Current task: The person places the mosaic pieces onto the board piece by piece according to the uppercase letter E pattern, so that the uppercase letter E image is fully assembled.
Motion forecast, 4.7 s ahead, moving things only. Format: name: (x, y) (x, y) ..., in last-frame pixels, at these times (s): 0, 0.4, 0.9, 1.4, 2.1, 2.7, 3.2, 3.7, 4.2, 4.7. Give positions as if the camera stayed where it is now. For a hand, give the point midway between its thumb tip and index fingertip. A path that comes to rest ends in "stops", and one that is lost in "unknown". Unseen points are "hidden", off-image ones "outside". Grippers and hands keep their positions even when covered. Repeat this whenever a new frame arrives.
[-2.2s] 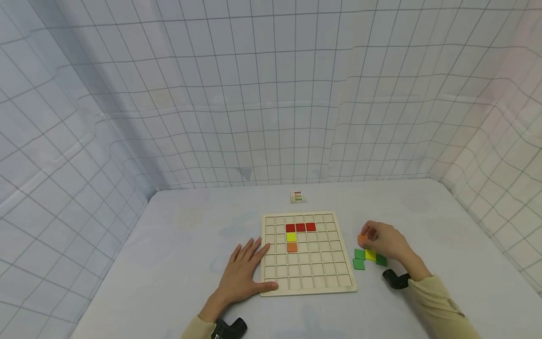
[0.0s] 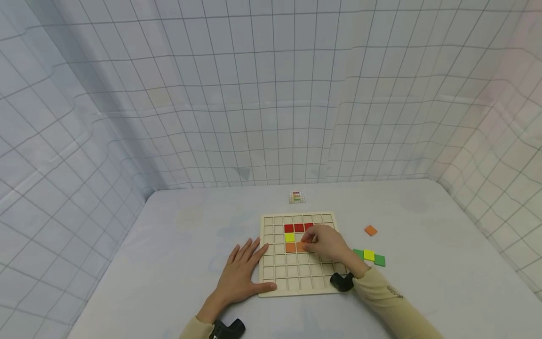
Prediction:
orange square tile: (371, 230) (371, 230) (371, 230) (370, 231) (369, 232) (366, 235) (346, 234) (318, 244) (312, 246) (312, 246)
right hand: (293, 246) (295, 248) (316, 242) (349, 227) (358, 234) (357, 237) (336, 235) (309, 244) (305, 244) (305, 244)

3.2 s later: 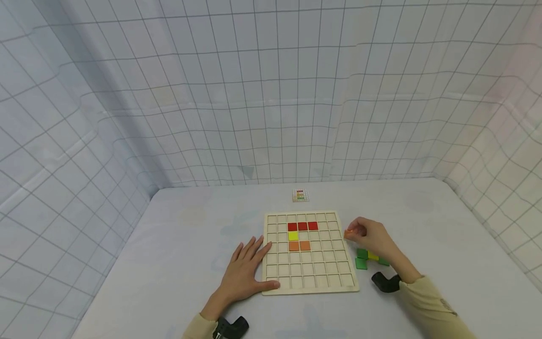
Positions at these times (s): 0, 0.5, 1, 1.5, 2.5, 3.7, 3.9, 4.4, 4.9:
orange square tile: (350, 234) (321, 243) (316, 245) stops
yellow square tile: (373, 256) (373, 256) (373, 256) (373, 256) hidden (372, 245) (370, 243) (370, 240) (366, 237)
right hand: (339, 235) (313, 243) (308, 243) (308, 243) (324, 239) (359, 248) (359, 246) (357, 243) (353, 239)

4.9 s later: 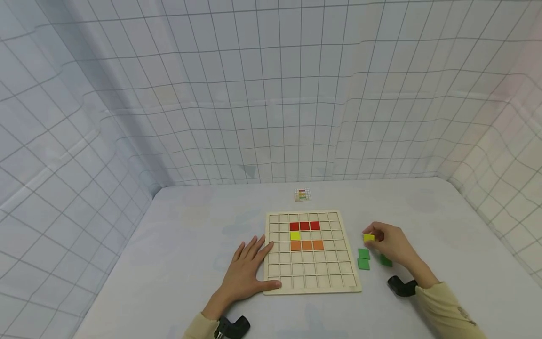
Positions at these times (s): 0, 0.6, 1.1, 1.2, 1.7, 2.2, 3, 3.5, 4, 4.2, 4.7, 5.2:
yellow square tile: (368, 237) (323, 247) (298, 257) stops
right hand: (355, 239) (313, 251) (293, 257) (292, 257) (291, 256) (291, 257) (293, 263) (317, 264) (347, 267) (351, 268) stops

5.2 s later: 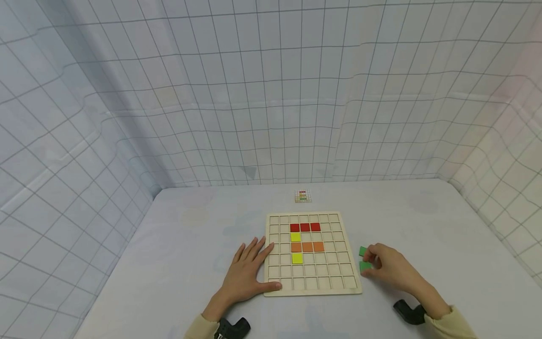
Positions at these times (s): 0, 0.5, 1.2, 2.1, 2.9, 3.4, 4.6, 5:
green square tile: (366, 266) (366, 266) (314, 266) (298, 271) stops
right hand: (354, 269) (354, 267) (305, 268) (290, 269) (295, 273) (316, 261) (354, 255) (356, 256)

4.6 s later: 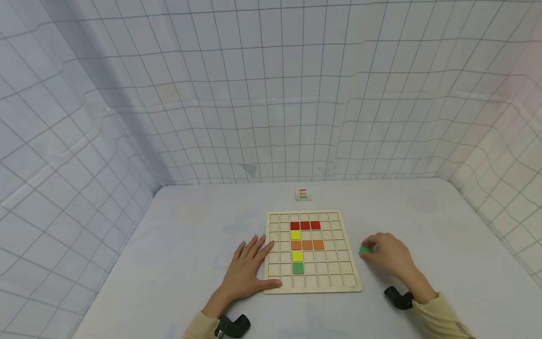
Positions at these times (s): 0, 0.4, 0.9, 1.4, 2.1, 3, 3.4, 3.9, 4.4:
green square tile: (365, 250) (367, 251) (355, 249) (319, 265) (309, 269) stops
right hand: (353, 253) (355, 255) (343, 252) (310, 266) (303, 267) (308, 273) (342, 259) (370, 257) (366, 264)

